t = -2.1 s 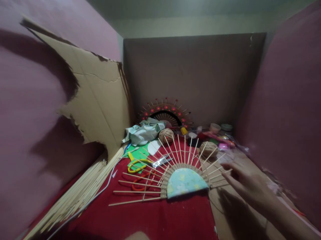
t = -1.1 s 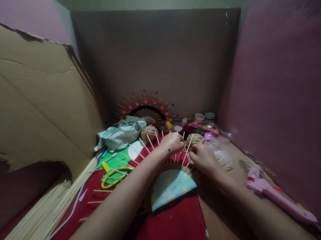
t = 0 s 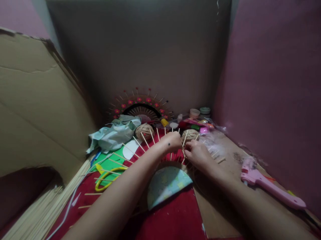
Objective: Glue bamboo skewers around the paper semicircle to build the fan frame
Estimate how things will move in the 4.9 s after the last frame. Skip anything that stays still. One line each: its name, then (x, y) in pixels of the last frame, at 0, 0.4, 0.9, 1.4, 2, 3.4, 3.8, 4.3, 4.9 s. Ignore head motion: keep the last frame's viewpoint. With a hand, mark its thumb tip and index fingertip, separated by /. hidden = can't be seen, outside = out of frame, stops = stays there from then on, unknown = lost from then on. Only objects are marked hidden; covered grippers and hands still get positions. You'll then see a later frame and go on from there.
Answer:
paper semicircle fan frame with bamboo skewers: (165, 171) (165, 171) (164, 170) (165, 169) (164, 168) (161, 164) stops
length of jute twine: hidden hidden hidden (201, 169) (191, 151) (205, 149) (201, 156) (188, 150) (184, 148)
left hand: (181, 148)/(178, 152) (183, 146)/(179, 152) (181, 149)/(179, 152) (181, 149)/(181, 153) (180, 146)/(179, 150) (174, 139)/(176, 143) (173, 137)/(174, 142) (174, 138)/(175, 142) (176, 139)/(177, 144)
right hand: (186, 149)/(184, 151) (187, 149)/(185, 152) (187, 150)/(185, 152) (201, 143)/(199, 146) (201, 160)/(201, 163) (226, 142)/(225, 142) (218, 168)/(221, 175) (199, 158)/(203, 163) (192, 144)/(190, 145)

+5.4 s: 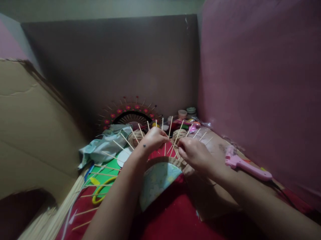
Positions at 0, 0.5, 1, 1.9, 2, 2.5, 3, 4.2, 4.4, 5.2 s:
paper semicircle fan frame with bamboo skewers: (155, 166) (157, 167) (158, 168) (162, 171) stops
pink hot glue gun: (244, 166) (244, 166) (244, 166) (244, 166) (244, 166) (244, 166) (244, 166) (244, 166) (245, 161) (235, 158)
length of jute twine: (175, 148) (176, 149) (177, 152) (200, 173) (200, 174) (201, 174) (201, 176) (219, 179) (219, 180) (213, 190)
left hand: (169, 141)/(169, 145) (172, 141)/(169, 146) (171, 144)/(170, 148) (176, 142)/(174, 148) (177, 143)/(175, 147) (174, 142)/(173, 146) (178, 148)/(181, 149) (183, 153)/(184, 155) (183, 153)/(184, 155) (180, 152)/(181, 156)
right hand: (182, 148)/(180, 150) (181, 149)/(179, 151) (183, 151)/(180, 153) (193, 154)/(188, 155) (192, 155)/(189, 157) (193, 155)/(190, 158) (193, 156)/(188, 158) (230, 160)/(222, 156) (246, 166)/(238, 157) unknown

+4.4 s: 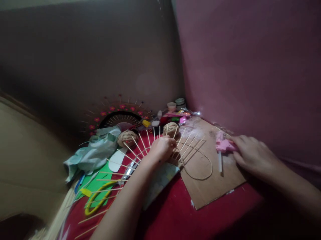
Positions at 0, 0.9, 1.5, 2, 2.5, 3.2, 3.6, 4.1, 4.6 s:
pink hot glue gun: (232, 146) (218, 145) (205, 145) (204, 145) (204, 145) (205, 146) (206, 147) (228, 146) (232, 151)
length of jute twine: (211, 167) (207, 178) (206, 178) (206, 178) (206, 179) (206, 179) (206, 179) (213, 171) (213, 171)

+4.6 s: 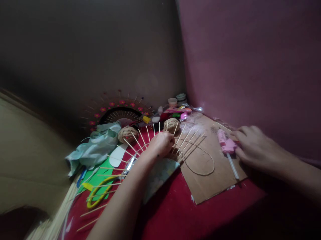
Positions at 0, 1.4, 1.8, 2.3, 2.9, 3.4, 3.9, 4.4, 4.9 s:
paper semicircle fan frame with bamboo skewers: (155, 163) (156, 163) (155, 162) (155, 162) (155, 161) (155, 157) (152, 156) (154, 158) (154, 159)
pink hot glue gun: (233, 147) (243, 145) stops
length of jute twine: (214, 167) (199, 172) (200, 172) (200, 173) (200, 172) (199, 168) (181, 137) (184, 128) (188, 129)
left hand: (171, 143)/(173, 146) (173, 142)/(175, 142) (173, 138)/(175, 139) (176, 142)/(174, 143) (177, 143)/(176, 145) (173, 138)/(171, 139) (169, 137)/(166, 138) (172, 138)/(172, 141) (172, 138)/(171, 141)
right hand: (234, 145)/(227, 139) (181, 143)/(180, 144) (182, 143)/(180, 145) (182, 144)/(178, 145) (183, 143)/(180, 145) (189, 132)/(187, 137) (190, 137)/(194, 143) (192, 113)/(192, 116) (199, 114)/(201, 117)

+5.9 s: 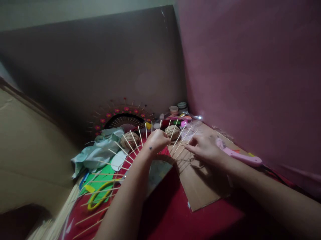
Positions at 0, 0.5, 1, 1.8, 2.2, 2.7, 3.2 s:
length of jute twine: (182, 145) (182, 160) (193, 169) stops
left hand: (168, 143)/(168, 146) (168, 143)/(168, 146) (171, 146)/(170, 148) (168, 137)/(169, 139) (168, 127)/(165, 134) (175, 144)/(177, 145) (175, 145)/(177, 145)
right hand: (186, 146)/(191, 148) (181, 149)/(187, 151) (182, 153)/(185, 155) stops

